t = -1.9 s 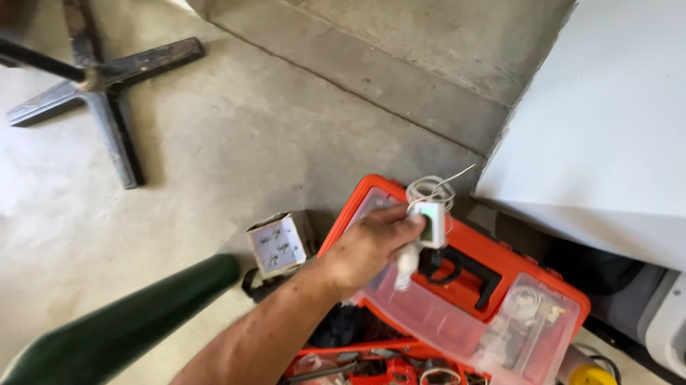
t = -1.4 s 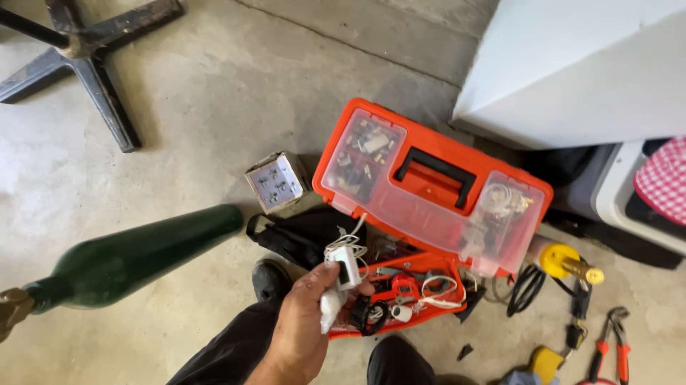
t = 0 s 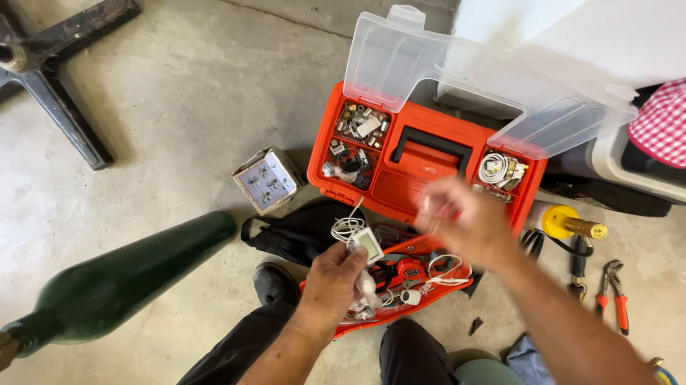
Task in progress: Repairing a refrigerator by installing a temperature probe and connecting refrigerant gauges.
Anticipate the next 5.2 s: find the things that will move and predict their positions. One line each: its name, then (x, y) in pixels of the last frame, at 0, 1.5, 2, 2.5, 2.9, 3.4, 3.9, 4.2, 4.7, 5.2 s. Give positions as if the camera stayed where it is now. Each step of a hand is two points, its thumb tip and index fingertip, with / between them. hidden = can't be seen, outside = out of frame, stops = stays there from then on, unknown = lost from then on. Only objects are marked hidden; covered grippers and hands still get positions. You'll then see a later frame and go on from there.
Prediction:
white digital thermometer with coiled wire: (364, 245) (388, 183) (395, 184) stops
small clear plastic bag: (366, 287) (370, 267) (364, 259) (380, 232) (399, 252) (429, 200) stops
black digital thermometer with probe cable: (382, 276) (382, 276) (399, 230) (412, 260) (420, 276) (426, 292) (413, 244) hidden hidden hidden
left hand: (361, 248)/(365, 264) (371, 239)/(384, 251) (363, 225)/(381, 227) (376, 229)/(378, 217) (390, 253)/(398, 236) (422, 268)/(414, 252) (405, 229)/(411, 209) (438, 243)/(441, 220) outside/(500, 365) outside
right hand: (421, 209)/(428, 189) (385, 196)/(385, 185) (401, 250)/(380, 235) (370, 259)/(369, 260) (390, 255)/(392, 254) (411, 277)/(409, 279) (410, 278)/(396, 230) (425, 283)/(426, 254) outside outside

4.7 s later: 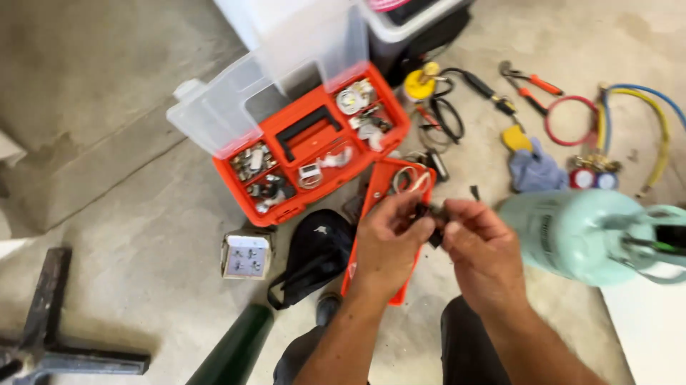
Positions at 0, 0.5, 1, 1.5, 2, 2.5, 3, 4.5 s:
black digital thermometer with probe cable: (431, 228) outside hidden hidden hidden hidden hidden hidden
left hand: (434, 226)/(425, 199) outside unknown
right hand: (452, 230)/(455, 207) outside unknown

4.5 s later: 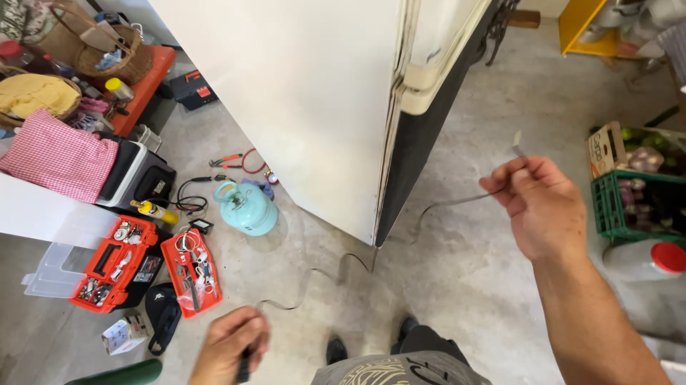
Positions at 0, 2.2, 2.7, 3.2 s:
black digital thermometer with probe cable: (245, 361) (417, 222) (312, 275) (377, 188)
left hand: (265, 321)/(267, 331) (572, 119)/(531, 165) unknown
right hand: (514, 172)/(510, 169) (566, 70)/(564, 78) outside outside

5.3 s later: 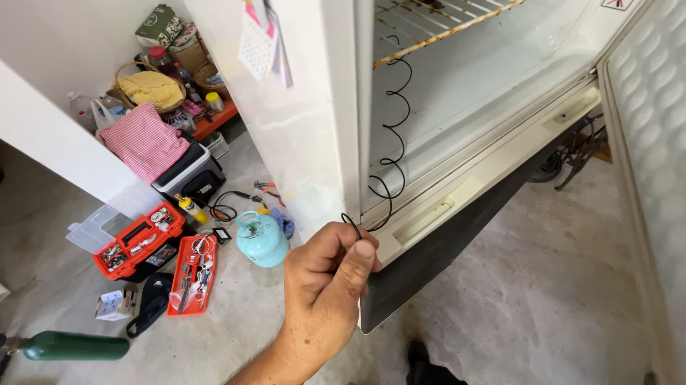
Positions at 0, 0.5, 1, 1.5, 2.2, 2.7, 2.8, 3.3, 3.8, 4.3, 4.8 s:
black digital thermometer with probe cable: (357, 237) (345, 267) (302, 271) (331, 293) (395, 277) (436, 244) (429, 241) (429, 233) stops
cream freezer door: hidden (552, 160) (485, 105) (470, 112) stops
left hand: (365, 242)/(363, 268) (341, 233)/(351, 260) (291, 209)/(307, 236) (311, 231)/(326, 248) (364, 284)/(374, 272) (422, 298)/(414, 271) (431, 290)/(417, 255) (431, 266)/(411, 239) (432, 259)/(411, 238) stops

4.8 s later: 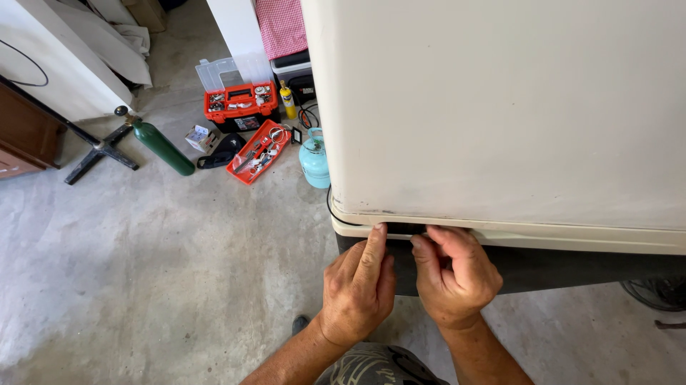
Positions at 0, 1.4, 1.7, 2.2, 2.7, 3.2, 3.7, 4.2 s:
left hand: (386, 256)/(378, 226) (232, 277)/(237, 269) (201, 248)/(205, 242) (207, 159)/(211, 154) (207, 111)/(209, 116) (235, 50)/(238, 53) (339, 16)/(342, 18) outside/(449, 3)
right hand: (417, 234)/(433, 232) (287, 288)/(290, 285) (265, 252)/(270, 249) (270, 137)/(277, 142) (295, 115)/(302, 118) (323, 99)/(336, 109) (371, 103)/(371, 114) (413, 86)/(412, 97)

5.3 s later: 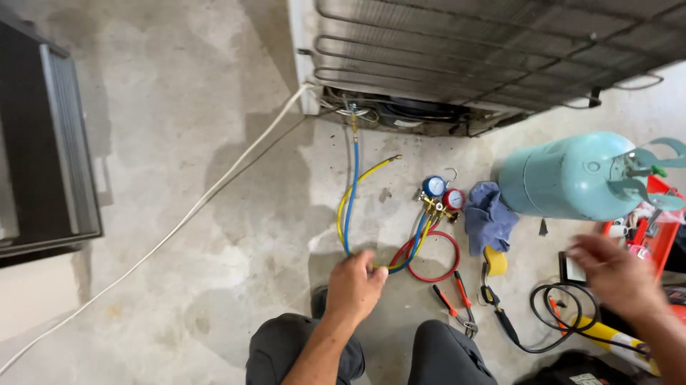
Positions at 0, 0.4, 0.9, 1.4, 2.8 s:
light blue refrigerant tank: (573, 176) (573, 176) (570, 179) (570, 180) (563, 239)
left hand: (385, 271)/(377, 268) (418, 277)/(409, 259) (400, 270)/(385, 256) (405, 268)/(389, 256) (449, 307)/(436, 289)
right hand: (571, 250)/(571, 240) (608, 182)/(612, 183) (581, 197)/(596, 195) (583, 198)/(596, 192) (604, 246)/(603, 227)

